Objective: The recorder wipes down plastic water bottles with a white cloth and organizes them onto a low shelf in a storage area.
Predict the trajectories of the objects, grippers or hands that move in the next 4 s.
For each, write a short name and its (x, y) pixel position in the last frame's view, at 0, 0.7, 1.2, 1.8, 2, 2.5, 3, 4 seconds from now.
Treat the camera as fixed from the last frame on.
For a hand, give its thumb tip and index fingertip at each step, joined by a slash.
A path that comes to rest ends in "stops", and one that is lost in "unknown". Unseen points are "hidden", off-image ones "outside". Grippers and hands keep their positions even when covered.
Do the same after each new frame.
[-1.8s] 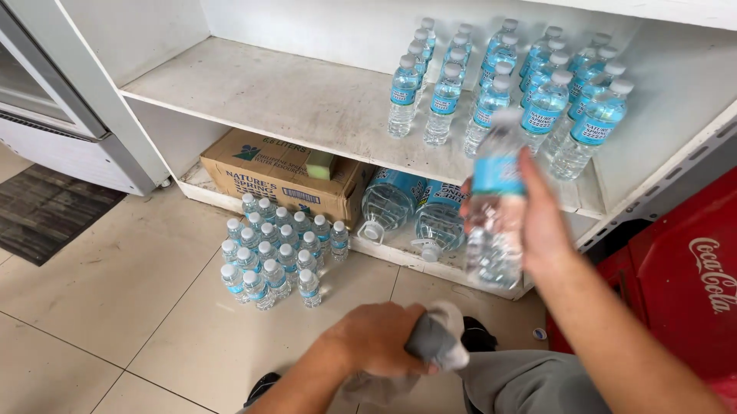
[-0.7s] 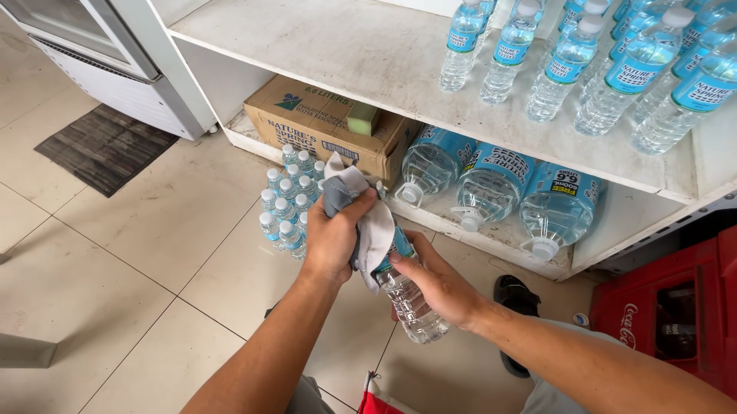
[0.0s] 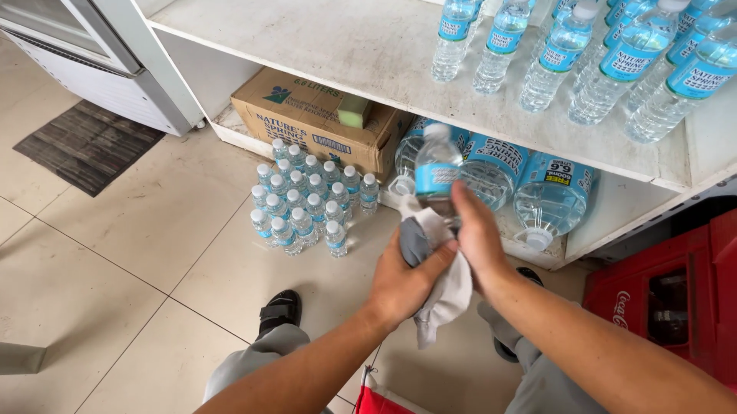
clear water bottle with blue label: (440, 195) (416, 230) (404, 267) (409, 224) (430, 187) (406, 208) (392, 257) (429, 200)
white and grey cloth: (435, 265) (403, 233) (363, 211) (390, 222) (421, 242) (396, 238) (357, 215) (420, 254)
left hand: (448, 242)/(433, 225) (419, 207)/(411, 200) (373, 184)/(373, 182) (401, 200)/(398, 191) (430, 218)/(425, 207) (417, 215)/(415, 207) (375, 192)/(372, 185) (444, 243)/(430, 222)
right hand: (464, 183)/(434, 187) (432, 232)/(433, 191) (399, 265)/(397, 222) (414, 229)/(412, 196) (447, 186)/(429, 176) (427, 225)/(429, 187) (391, 274)/(403, 217) (450, 196)/(442, 175)

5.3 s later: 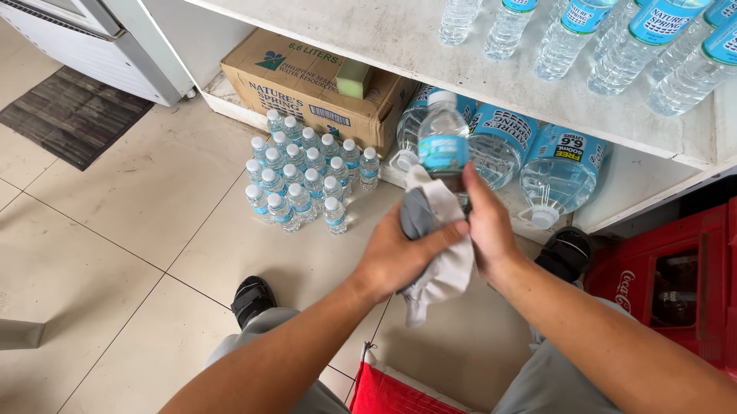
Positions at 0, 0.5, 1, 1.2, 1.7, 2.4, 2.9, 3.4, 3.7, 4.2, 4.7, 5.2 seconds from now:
clear water bottle with blue label: (444, 173) (431, 182) (395, 235) (395, 238) (403, 230) (457, 170) (415, 210) (406, 235) (438, 172) (424, 175) (412, 240) (438, 176)
white and grey cloth: (435, 239) (424, 239) (368, 201) (360, 193) (363, 192) (443, 240) (402, 218) (362, 184) (427, 227) (425, 234) (373, 191) (430, 233)
left hand: (457, 224)/(445, 202) (449, 221)/(439, 200) (386, 172)/(380, 166) (375, 167)/(371, 163) (370, 162)/(370, 158) (471, 267)/(434, 205) (427, 206)/(411, 185) (376, 163)/(375, 161) (442, 214)/(432, 199) (444, 209)/(437, 198) (383, 167)/(383, 163) (447, 216)/(436, 198)
right hand: (471, 168)/(439, 172) (456, 183)/(447, 165) (401, 253)/(413, 193) (398, 254)/(405, 194) (417, 219)/(399, 207) (481, 164)/(462, 154) (443, 208)/(422, 179) (412, 236)/(405, 214) (460, 177)/(438, 175) (458, 178)/(442, 160) (413, 243)/(405, 225) (466, 175)/(435, 179)

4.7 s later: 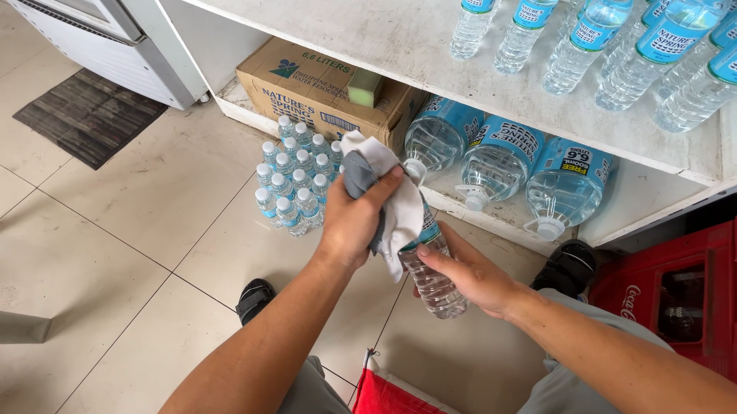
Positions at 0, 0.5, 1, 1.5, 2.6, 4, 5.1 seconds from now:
clear water bottle with blue label: (423, 247) (449, 185) (474, 177) (414, 242) (473, 182) (461, 182) (406, 252)
white and grey cloth: (386, 198) (441, 240) (457, 255) (395, 208) (456, 252) (456, 257) (390, 210)
left hand: (397, 175)/(396, 171) (458, 224)/(447, 206) (486, 256)/(463, 221) (412, 183)/(404, 174) (489, 268)/(461, 218) (480, 251)/(464, 224) (401, 183)/(398, 177)
right hand: (424, 250)/(416, 232) (476, 185)/(445, 188) (519, 164)/(462, 174) (445, 226)/(422, 203) (512, 169)/(479, 159) (488, 175)/(457, 178) (416, 265)/(417, 218)

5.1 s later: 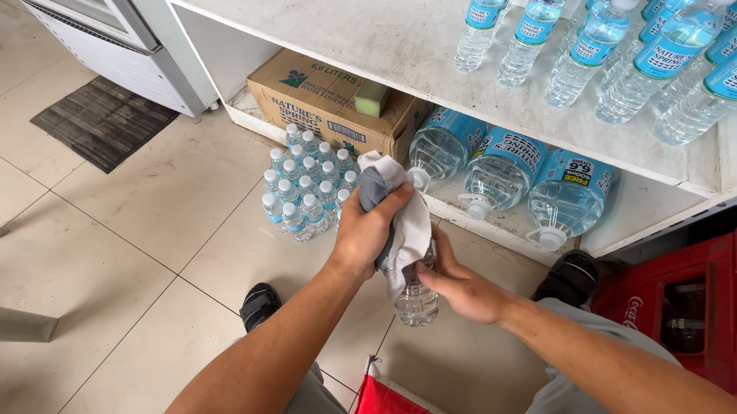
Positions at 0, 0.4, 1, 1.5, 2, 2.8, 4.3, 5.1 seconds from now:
clear water bottle with blue label: (410, 255) (416, 234) (468, 179) (419, 231) (419, 240) (473, 235) (396, 198) (411, 223)
white and grey cloth: (395, 214) (407, 222) (456, 266) (406, 231) (397, 216) (460, 272) (377, 198) (388, 203)
left hand: (407, 188)/(404, 182) (413, 193)/(412, 187) (487, 258)/(464, 226) (422, 203)/(416, 198) (406, 188)/(401, 183) (486, 266)/(459, 227) (394, 173)/(393, 170) (398, 176)/(397, 172)
right hand: (420, 268)/(421, 223) (429, 253)/(428, 212) (506, 178)/(484, 157) (434, 246)/(438, 201) (437, 236)/(426, 202) (502, 186)/(463, 187) (420, 249)/(410, 211) (427, 236)/(410, 221)

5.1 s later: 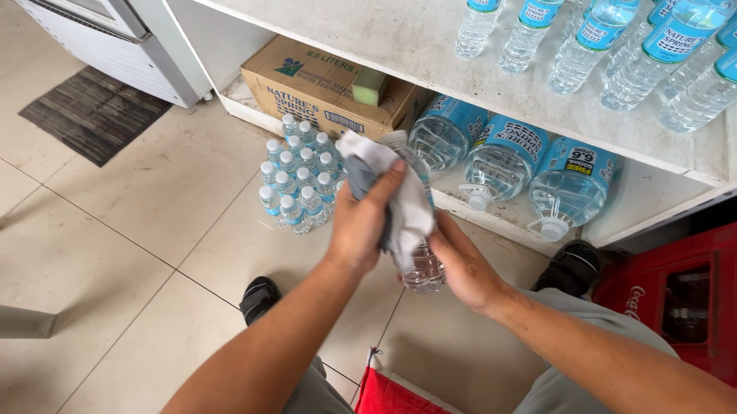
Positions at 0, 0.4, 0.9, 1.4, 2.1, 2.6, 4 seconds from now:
clear water bottle with blue label: (413, 215) (462, 176) (459, 173) (420, 211) (431, 241) (435, 194) (430, 232)
white and grey cloth: (389, 195) (443, 236) (448, 240) (401, 203) (379, 188) (431, 229) (394, 195)
left hand: (400, 167)/(398, 163) (463, 221)/(448, 204) (474, 229)/(466, 210) (423, 179)/(417, 175) (393, 163)/(393, 161) (444, 206)/(433, 199) (407, 174)/(408, 171)
right hand: (430, 229)/(411, 214) (484, 188)/(448, 183) (496, 190)/(467, 166) (436, 249)/(436, 197) (455, 223)/(414, 240) (475, 204)/(439, 200) (454, 220)/(431, 201)

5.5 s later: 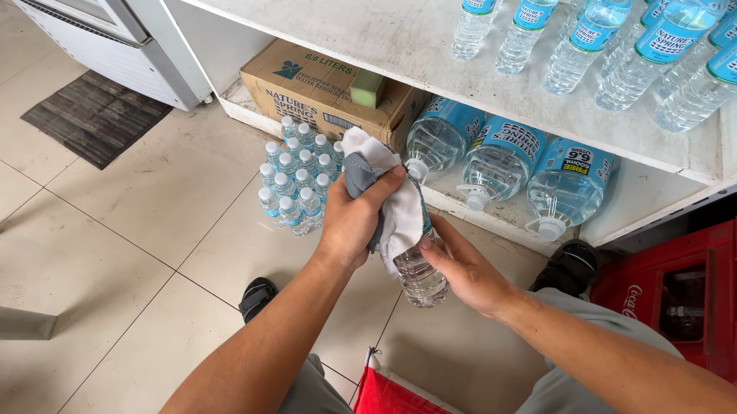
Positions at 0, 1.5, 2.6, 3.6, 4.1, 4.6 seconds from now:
clear water bottle with blue label: (413, 239) (422, 215) (482, 170) (431, 228) (484, 186) (460, 191)
white and grey cloth: (385, 195) (407, 212) (469, 267) (400, 210) (470, 271) (450, 254)
left hand: (398, 170)/(398, 167) (430, 189)/(417, 178) (500, 264)/(479, 239) (410, 184)/(413, 180) (505, 282)/(483, 239) (482, 262)/(463, 221)
right hand: (427, 241)/(413, 214) (452, 219)/(435, 191) (524, 163)/(488, 162) (456, 213)/(435, 192) (521, 170)/(487, 164) (503, 189)/(474, 163)

